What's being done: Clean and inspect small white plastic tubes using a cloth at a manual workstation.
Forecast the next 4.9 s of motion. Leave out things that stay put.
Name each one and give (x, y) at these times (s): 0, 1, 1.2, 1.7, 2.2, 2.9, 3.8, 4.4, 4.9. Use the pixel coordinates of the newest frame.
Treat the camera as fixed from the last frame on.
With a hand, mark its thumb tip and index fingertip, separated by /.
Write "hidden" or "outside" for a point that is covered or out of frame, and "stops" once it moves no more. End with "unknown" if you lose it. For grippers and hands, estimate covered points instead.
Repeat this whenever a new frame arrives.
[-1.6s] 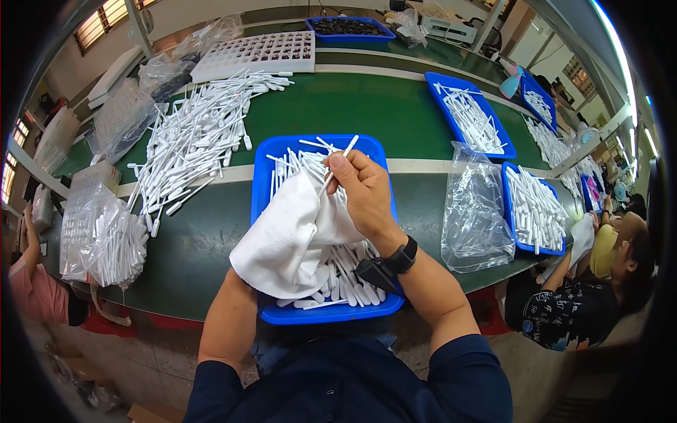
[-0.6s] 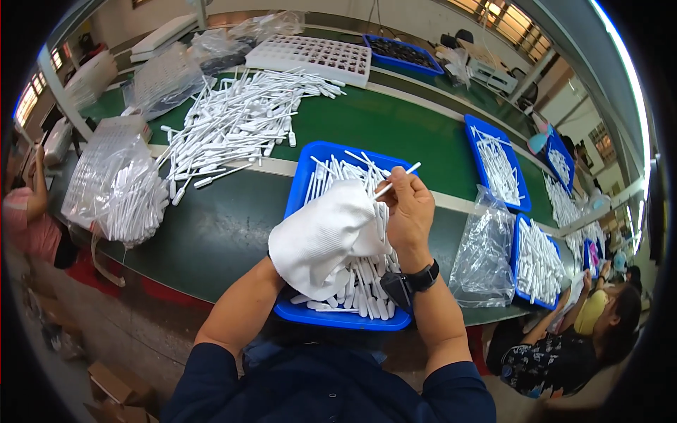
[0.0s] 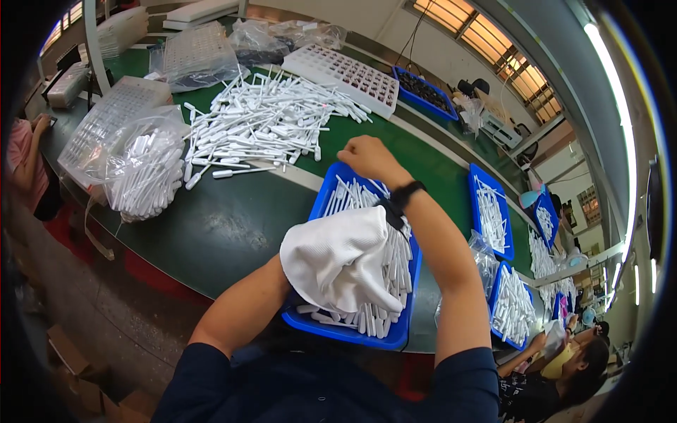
white cloth: (336, 259) (339, 233) (323, 226) (314, 230) (322, 231) (350, 253) (346, 249) (331, 240) (345, 260)
white plastic tube: hidden (346, 168) (302, 168) (312, 166) (332, 168) (402, 213) (398, 212) (423, 219) hidden
left hand: (369, 240)/(381, 237) (360, 209)/(364, 215) (339, 196)/(347, 198) (323, 216)/(319, 194) (349, 215)/(351, 209) (383, 245)/(403, 222) (385, 237)/(402, 212) (365, 211)/(365, 223) (384, 280)/(378, 263)
right hand: (340, 156)/(348, 157) (351, 223)/(344, 217) (343, 239)/(340, 238) (342, 235)/(343, 232) (350, 224)/(347, 213) (405, 196)/(384, 202) (408, 195)/(386, 201) (434, 190)/(420, 203) (294, 135)/(301, 134)

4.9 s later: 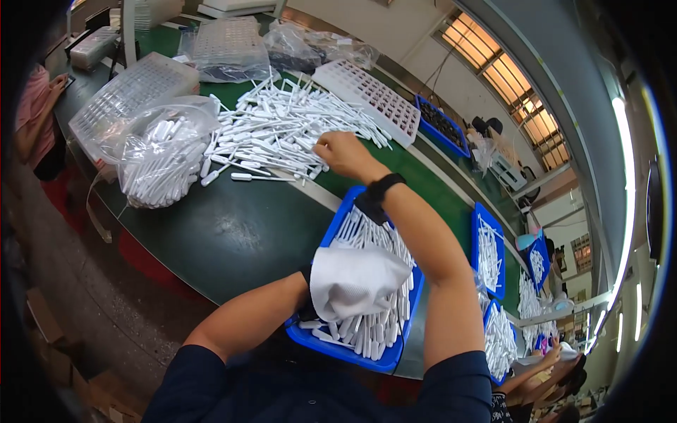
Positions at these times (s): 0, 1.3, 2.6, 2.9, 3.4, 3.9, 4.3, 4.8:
white cloth: (354, 281) (335, 244) (357, 269) (346, 267) (353, 270) stops
left hand: (389, 305)/(386, 289) (363, 238)/(361, 219) (398, 254)/(406, 253) (386, 251)/(391, 252) (398, 257)/(393, 258) (377, 271)/(393, 258) (376, 271)/(395, 258) (373, 273)/(395, 252)
right hand: (317, 148)/(322, 149) (356, 261)/(358, 257) (411, 234)/(392, 233) (414, 233)/(396, 235) (410, 233)/(399, 244) (418, 231)/(405, 242) stops

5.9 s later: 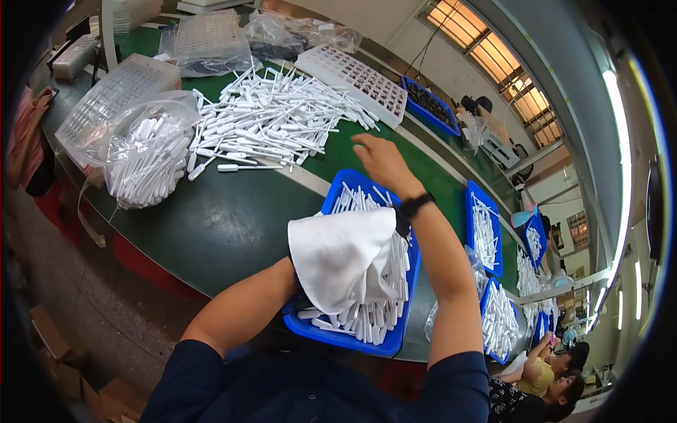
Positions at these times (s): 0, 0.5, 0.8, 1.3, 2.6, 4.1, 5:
white cloth: (341, 257) (340, 248) (349, 241) (353, 258) (327, 224) (351, 269) (339, 267)
white plastic tube: hidden (352, 136) (411, 231) (406, 224) hidden (406, 227) (405, 225)
left hand: (394, 267)/(403, 250) (382, 258)/(384, 244) (412, 252)/(409, 246) (384, 269)/(401, 250) (343, 223)/(351, 196) (381, 281)/(391, 269) (364, 273)/(377, 244)
right hand: (357, 147)/(357, 141) (389, 138)/(382, 141) (453, 210)/(441, 210) (420, 212)/(406, 214) (351, 253)/(343, 252) (414, 215)/(396, 218) (420, 213)/(403, 216)

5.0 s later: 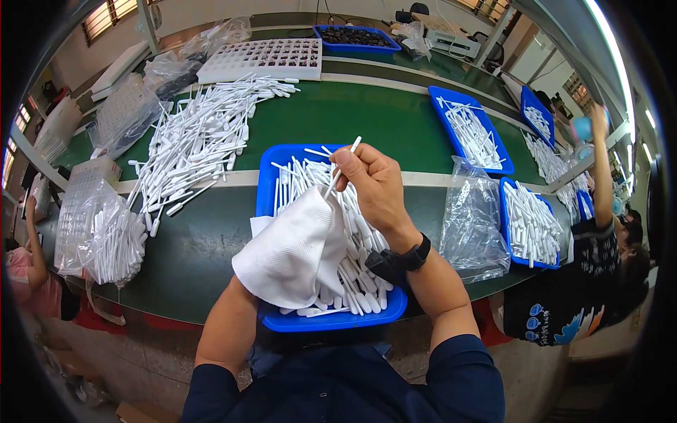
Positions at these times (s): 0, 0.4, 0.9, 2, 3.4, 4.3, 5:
white cloth: (292, 251) (290, 251) (287, 249) (312, 249) (289, 240) (284, 227) (277, 224)
white plastic tube: hidden hidden hidden hidden (304, 160) (271, 148) hidden
left hand: (319, 245)/(326, 207) (327, 259)/(346, 203) (337, 242)/(343, 208) (346, 248)/(347, 238) (326, 231)/(329, 198) (315, 225)/(307, 202) (295, 215)/(275, 183)
right hand: (341, 154)/(331, 166) (339, 157)/(329, 167) (341, 156)/(332, 167) (318, 142)/(330, 143) (302, 227)/(300, 207) (338, 201)/(331, 195) (308, 249)/(304, 241)

